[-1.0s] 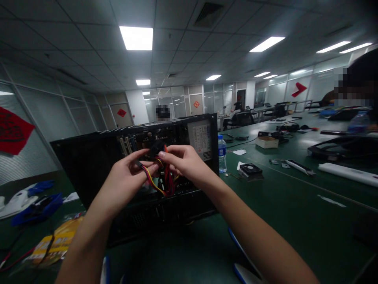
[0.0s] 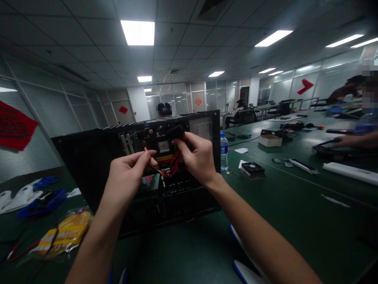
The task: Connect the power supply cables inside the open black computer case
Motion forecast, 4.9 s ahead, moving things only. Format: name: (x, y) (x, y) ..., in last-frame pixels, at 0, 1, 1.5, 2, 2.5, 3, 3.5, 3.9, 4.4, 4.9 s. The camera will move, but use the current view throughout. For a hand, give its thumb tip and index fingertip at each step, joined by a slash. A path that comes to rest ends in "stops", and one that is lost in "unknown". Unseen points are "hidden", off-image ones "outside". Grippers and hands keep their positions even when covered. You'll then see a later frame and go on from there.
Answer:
multicolored power cable bundle with black connectors: (169, 160) (171, 180) (171, 181) stops
left hand: (153, 152)/(157, 161) (164, 176)/(163, 183) stops
right hand: (176, 141)/(173, 143) (173, 171)/(176, 173) (173, 172)/(176, 176) (171, 174)/(175, 177) (170, 175)/(173, 179) (169, 176)/(173, 179) (169, 178)/(173, 181) (172, 177)/(176, 179) stops

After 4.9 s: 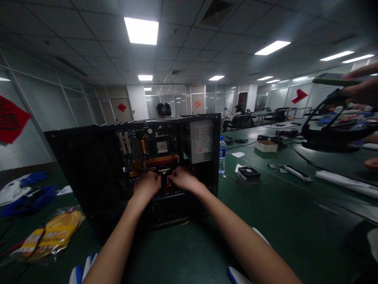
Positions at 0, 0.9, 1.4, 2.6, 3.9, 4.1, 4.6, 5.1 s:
multicolored power cable bundle with black connectors: (165, 184) (165, 183) (165, 184) (166, 182) (160, 172) (169, 153) (173, 158) (166, 168)
left hand: (161, 176)/(159, 182) (161, 175)/(160, 181) (160, 176)/(160, 181) (162, 177)/(160, 183) (155, 171)/(162, 152) (153, 158)/(146, 133) (176, 166)/(171, 152) (151, 159)/(153, 165)
right hand: (168, 178)/(172, 180) (168, 177)/(171, 181) (167, 177)/(170, 181) (168, 183)/(172, 184) (149, 158)/(146, 165) (162, 144)/(163, 133) (166, 147)/(164, 145) (167, 150)/(166, 145)

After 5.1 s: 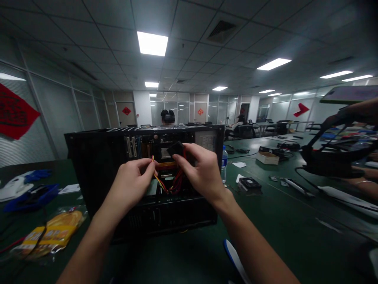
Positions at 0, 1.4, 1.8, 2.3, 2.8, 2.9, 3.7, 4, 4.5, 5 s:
multicolored power cable bundle with black connectors: (172, 174) (167, 188) (167, 186) (165, 185) (165, 185) (165, 184) (165, 180) (165, 183) (166, 186) (169, 188)
left hand: (158, 164)/(158, 170) (162, 182)/(161, 189) (162, 181)/(162, 187) (162, 182)/(161, 189) (162, 181)/(162, 188) (163, 181)/(163, 188) (166, 184)/(164, 184) (166, 186)/(165, 185) (166, 187)/(167, 189) (168, 191)/(164, 196)
right hand: (174, 157)/(173, 152) (170, 179)/(174, 185) (171, 179)/(175, 185) (170, 178)/(169, 181) (170, 177)/(168, 180) (169, 177)/(168, 180) (164, 172)/(167, 183) (163, 175)/(167, 185) (167, 176)/(170, 183) (167, 175)/(171, 182)

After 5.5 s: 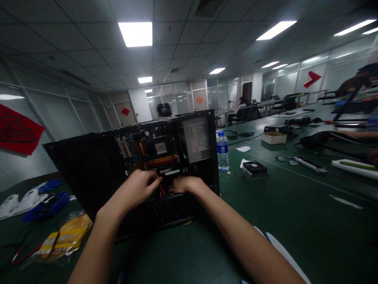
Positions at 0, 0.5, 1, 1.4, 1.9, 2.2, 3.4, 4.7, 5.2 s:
multicolored power cable bundle with black connectors: (162, 188) (146, 170) (166, 169) (165, 173) (161, 172) (160, 173) (168, 183) (165, 181) (166, 180)
left hand: (162, 179)/(157, 187) (150, 176)/(152, 182) (169, 178)/(170, 184) (166, 167)/(165, 167) (155, 165)/(159, 173) (154, 167)/(157, 175) (161, 179)/(160, 183) (163, 177)/(163, 184) (163, 177)/(164, 182)

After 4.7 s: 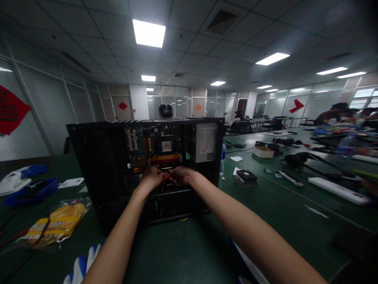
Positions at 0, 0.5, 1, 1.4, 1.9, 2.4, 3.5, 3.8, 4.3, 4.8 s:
right hand: (170, 172)/(169, 174) (170, 172)/(168, 173) (170, 171)/(168, 172) (169, 171)/(167, 173) (171, 166)/(170, 175) (166, 163)/(167, 173) (162, 171)/(164, 179) (162, 174)/(167, 180) (165, 174)/(169, 179) (168, 180)/(173, 181)

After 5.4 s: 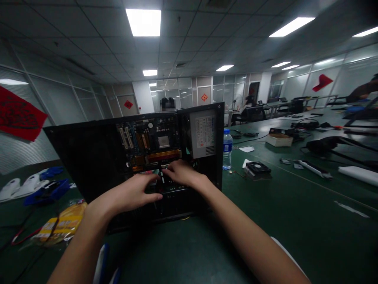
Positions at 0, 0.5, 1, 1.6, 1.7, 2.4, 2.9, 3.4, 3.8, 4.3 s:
multicolored power cable bundle with black connectors: (162, 175) (150, 176) (169, 164) (170, 165) (171, 166) (166, 161) (162, 162) (162, 168) (163, 169) (169, 178)
left hand: (161, 196)/(163, 181) (145, 171)/(149, 166) (158, 164)/(148, 131) (180, 169)/(175, 151) (178, 169)/(174, 151) (163, 160)/(164, 142) (159, 156)/(157, 138) (156, 159)/(160, 149) (156, 161)/(159, 170) (163, 175)/(162, 183)
right hand: (163, 171)/(169, 176) (149, 165)/(158, 175) (149, 169)/(148, 170) (159, 138)/(162, 163) (164, 135)/(168, 161) (169, 135)/(164, 135) (162, 141)/(160, 137) (154, 153)/(154, 148) (165, 157)/(164, 148) (172, 169)/(175, 167)

